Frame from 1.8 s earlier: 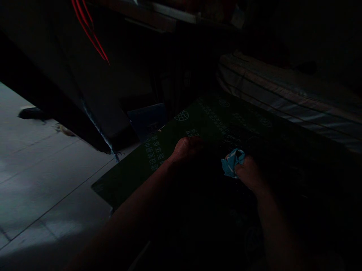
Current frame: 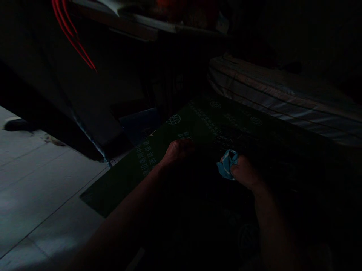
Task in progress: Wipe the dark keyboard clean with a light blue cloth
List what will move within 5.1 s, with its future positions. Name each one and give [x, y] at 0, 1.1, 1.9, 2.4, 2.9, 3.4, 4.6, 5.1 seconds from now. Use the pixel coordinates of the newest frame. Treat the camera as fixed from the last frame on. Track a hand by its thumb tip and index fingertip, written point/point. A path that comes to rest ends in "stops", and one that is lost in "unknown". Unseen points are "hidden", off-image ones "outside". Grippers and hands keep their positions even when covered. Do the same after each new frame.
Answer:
light blue cloth: [227, 165] [234, 164] [230, 163] [235, 167] [239, 168] [236, 167] [237, 166] [232, 166]
right hand: [228, 169]/[226, 170] [232, 166]/[226, 164] [230, 166]/[224, 165] [237, 171]/[230, 169] [240, 173]/[237, 173] [237, 170]/[234, 171] stops

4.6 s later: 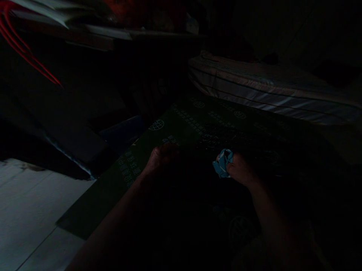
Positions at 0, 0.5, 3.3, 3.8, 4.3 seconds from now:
light blue cloth: [223, 163] [218, 163] [227, 155] [228, 157] [229, 158]
right hand: [222, 167]/[221, 169] [222, 167]/[219, 169] [227, 159]/[225, 162] unknown

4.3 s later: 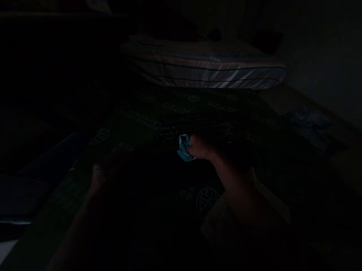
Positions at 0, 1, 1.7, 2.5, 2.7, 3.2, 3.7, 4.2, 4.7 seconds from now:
light blue cloth: [185, 148] [184, 152] [178, 155] [182, 153] [181, 153] [188, 151] [184, 152] [186, 151] [187, 150]
right hand: [186, 152]/[183, 154] [185, 156]/[184, 158] [182, 158]/[178, 161] [182, 157]/[182, 159] [185, 156]/[184, 158] [189, 154]/[187, 157] [187, 155]/[186, 156] [187, 155]/[186, 157] [191, 152]/[187, 154]

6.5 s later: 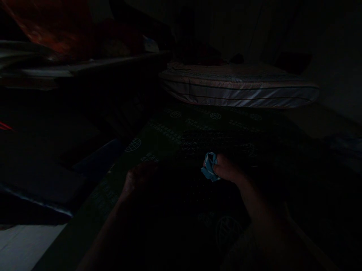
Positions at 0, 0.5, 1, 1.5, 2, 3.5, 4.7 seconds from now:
light blue cloth: [210, 166] [212, 166] [210, 166] [213, 166] [216, 165] stops

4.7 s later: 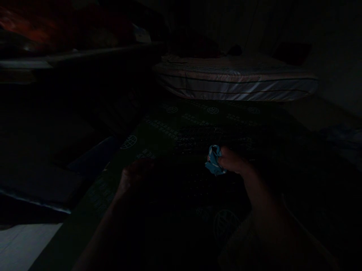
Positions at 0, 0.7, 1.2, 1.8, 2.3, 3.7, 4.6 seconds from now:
light blue cloth: [214, 160] [208, 162] [208, 162] [216, 159] [212, 159] [216, 159] [222, 155]
right hand: [214, 162]/[207, 163] [208, 165]/[207, 167] [209, 165]/[208, 167] [215, 162]/[212, 164] [214, 163]/[213, 166] [217, 162]/[216, 164] [223, 158]/[217, 160]

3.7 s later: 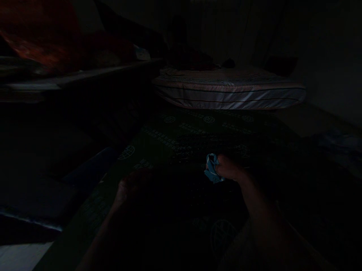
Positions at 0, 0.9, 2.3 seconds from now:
light blue cloth: [213, 168] [219, 163] [213, 170]

